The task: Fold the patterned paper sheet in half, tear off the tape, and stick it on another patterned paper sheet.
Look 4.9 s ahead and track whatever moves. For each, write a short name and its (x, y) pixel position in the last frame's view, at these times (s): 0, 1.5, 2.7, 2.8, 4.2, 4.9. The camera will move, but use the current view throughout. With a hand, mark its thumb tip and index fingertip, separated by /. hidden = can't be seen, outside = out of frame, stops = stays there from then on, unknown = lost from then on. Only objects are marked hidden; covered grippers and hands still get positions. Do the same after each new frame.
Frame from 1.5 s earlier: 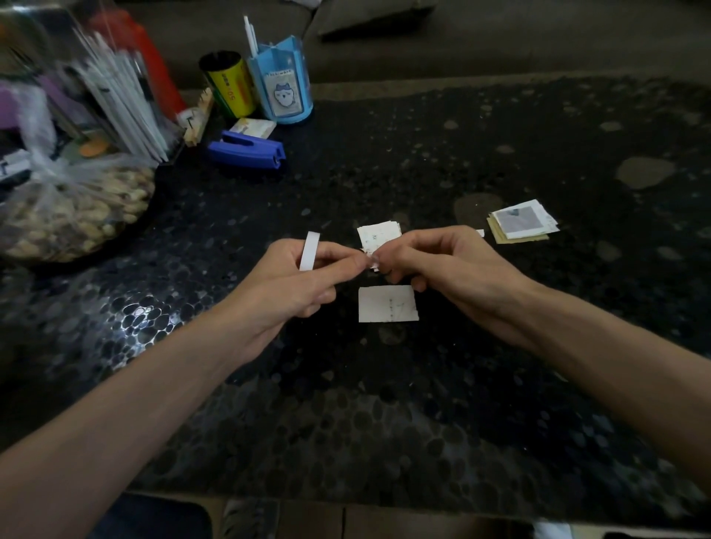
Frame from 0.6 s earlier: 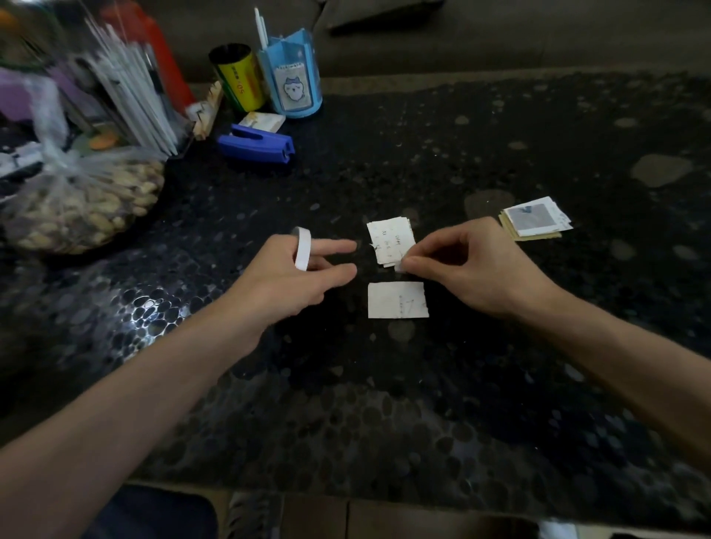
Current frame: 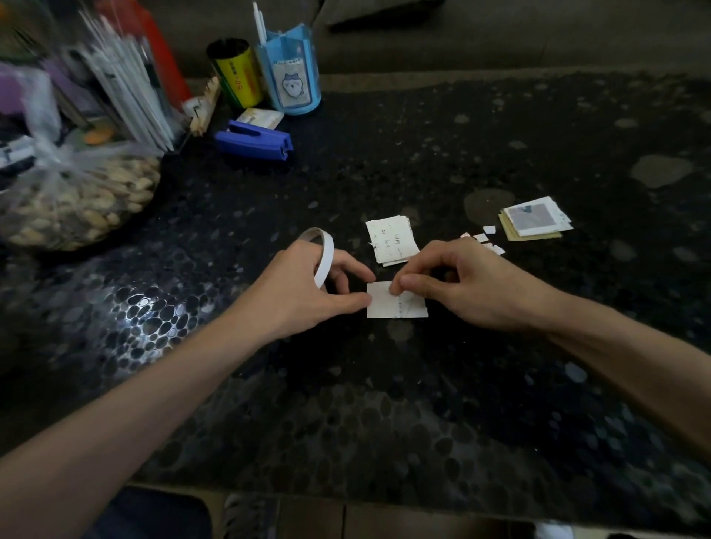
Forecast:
white tape roll: (318, 257) (330, 265) (334, 266) (334, 265) (324, 259) (316, 248)
left hand: (371, 298)/(374, 279) (378, 310)/(387, 297) (381, 309)/(397, 296) (381, 309)/(397, 294) (378, 310)/(381, 279) (372, 284)/(370, 260)
right hand: (400, 277)/(390, 292) (399, 286)/(390, 289) (396, 283)/(400, 288) (392, 288)/(402, 293) (396, 275)/(399, 260) (398, 250)/(400, 238)

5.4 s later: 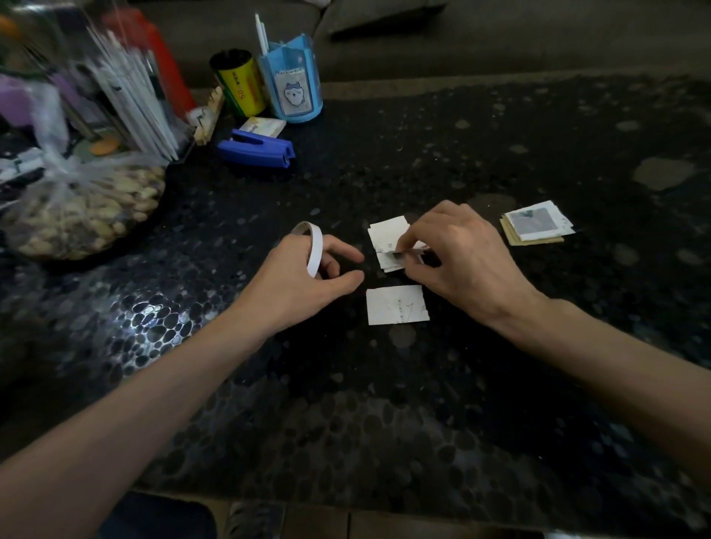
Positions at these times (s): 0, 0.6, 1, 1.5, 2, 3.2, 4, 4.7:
white tape roll: (311, 248) (306, 241) (290, 234) (310, 243) (308, 248) (321, 258) stops
white paper sheet with printed characters: (392, 236) (374, 252) (376, 258) (400, 280) (400, 297) (397, 302) stops
left hand: (360, 272)/(362, 258) (353, 237)/(359, 242) (358, 251)/(352, 245) (367, 266)/(365, 262) (362, 284)/(361, 270) (379, 300)/(374, 283) stops
right hand: (413, 258)/(411, 253) (399, 256)/(393, 243) (399, 243)/(396, 225) (411, 266)/(415, 264) (409, 282)/(414, 279) (402, 287)/(406, 280) (402, 289)/(406, 280) (383, 299)/(403, 269)

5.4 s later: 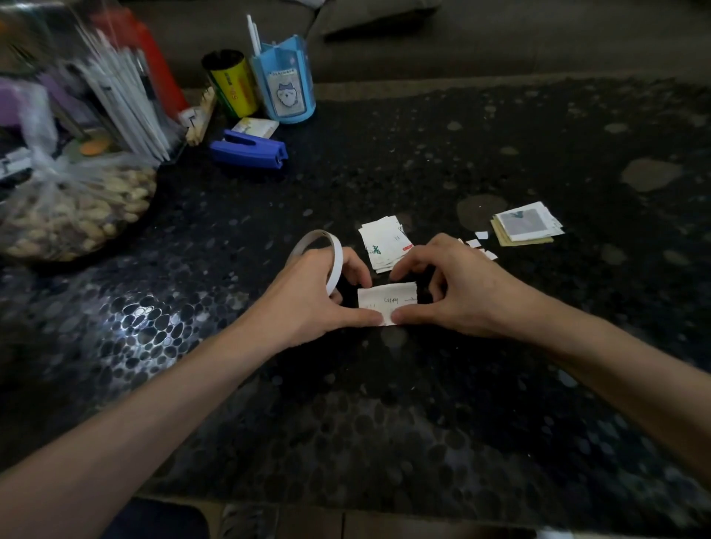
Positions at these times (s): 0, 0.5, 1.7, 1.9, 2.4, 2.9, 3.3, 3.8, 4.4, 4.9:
white tape roll: (322, 260) (321, 250) (306, 230) stops
white paper sheet with printed characters: (388, 303) (383, 278) (375, 236) (376, 237) (377, 243) (372, 236) (371, 237) (375, 242) stops
left hand: (383, 320)/(370, 286) (374, 270)/(376, 271) (364, 237)/(369, 232) (364, 238)/(369, 230) (365, 238)/(369, 242) (364, 235)/(371, 223) (367, 242)/(372, 223) (366, 241)/(371, 233) (363, 237)/(371, 239) (365, 241)/(370, 232)
right hand: (392, 318)/(391, 278) (385, 279)/(385, 267) (384, 234)/(376, 228) (383, 235)/(377, 224) (383, 235)/(375, 226) (382, 237)/(377, 235) (381, 240)/(378, 236) (383, 238)/(376, 232) (387, 235)/(380, 233) (390, 231)/(385, 237)

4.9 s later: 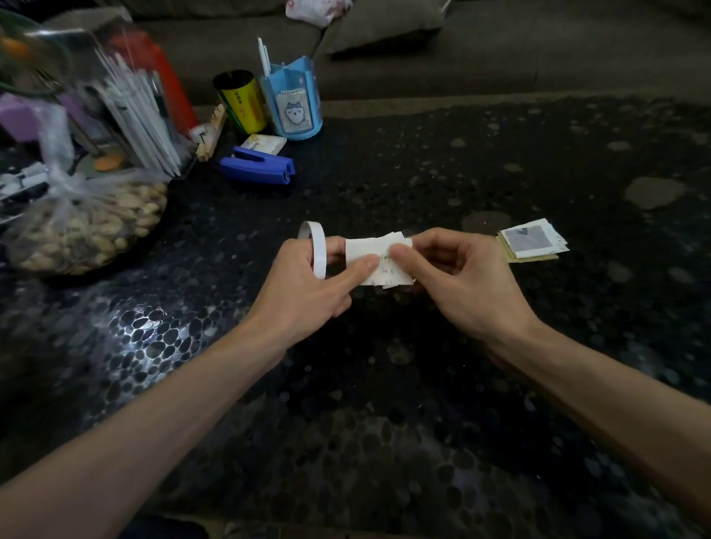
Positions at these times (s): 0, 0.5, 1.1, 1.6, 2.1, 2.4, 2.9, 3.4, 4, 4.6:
white tape roll: (315, 248) (310, 246) (344, 244) (402, 231) (355, 231) (355, 218) (368, 236) (386, 242) (386, 241) (378, 241)
white paper sheet with printed characters: (380, 261) (373, 253) (506, 220) (517, 229) stops
left hand: (372, 259)/(377, 249) (364, 251)/(369, 242) (375, 262)/(397, 271) (409, 237)/(426, 250) (356, 257)/(373, 259) (358, 255)/(384, 243) (366, 257)/(379, 276) (388, 270)/(416, 264) (384, 264)/(405, 269) (377, 254)/(393, 266)
right hand: (397, 249)/(392, 254) (394, 256)/(393, 257) (530, 212)/(537, 201) (534, 230)/(554, 209) (366, 223)/(363, 204) (366, 235)/(373, 193) (382, 246)/(383, 228) (399, 254)/(398, 244) (393, 253)/(397, 240) (388, 252)/(385, 251)

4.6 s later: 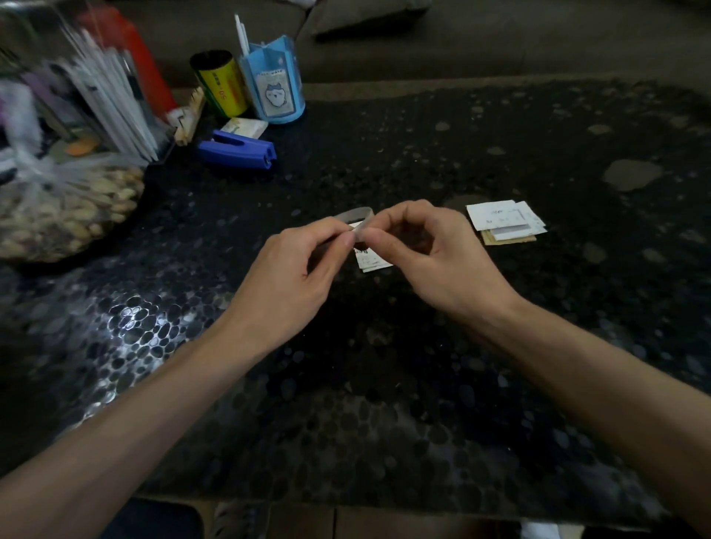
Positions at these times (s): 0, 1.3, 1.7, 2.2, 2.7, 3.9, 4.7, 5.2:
white tape roll: (354, 222) (343, 239) (351, 276) (267, 221) (278, 223) (267, 224) stops
small piece of tape: hidden hidden (353, 203) (363, 214) (352, 211) (340, 213) stops
left hand: (353, 235)/(369, 247) (323, 214)/(350, 238) (362, 235)/(379, 284) (326, 212)/(338, 207) (351, 222)/(353, 218) (332, 223)/(339, 216) stops
right hand: (365, 233)/(363, 233) (365, 218)/(364, 199) (367, 235)/(357, 206) (368, 224)/(370, 219) (379, 218)/(359, 211) (364, 230)/(345, 214) stops

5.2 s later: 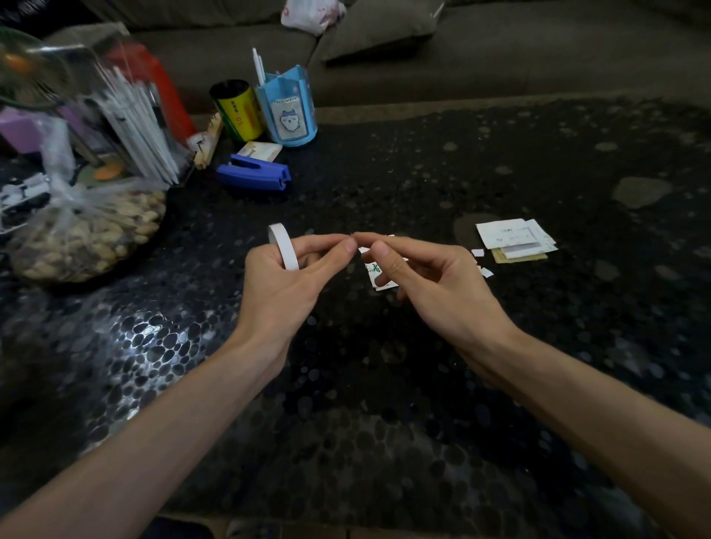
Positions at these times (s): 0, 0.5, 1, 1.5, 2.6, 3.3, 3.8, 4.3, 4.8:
small piece of tape: (355, 237) (366, 244) (373, 244) (373, 245) (359, 238) stops
left hand: (352, 244)/(354, 239) (360, 244)/(358, 243) (361, 248)/(358, 244) (367, 247)/(367, 241) (355, 246)/(360, 247) (346, 244)/(355, 242) stops
right hand: (377, 253)/(359, 239) (386, 251)/(380, 253) (385, 250)/(380, 247) (385, 255)/(380, 250) (378, 266)/(361, 239) stops

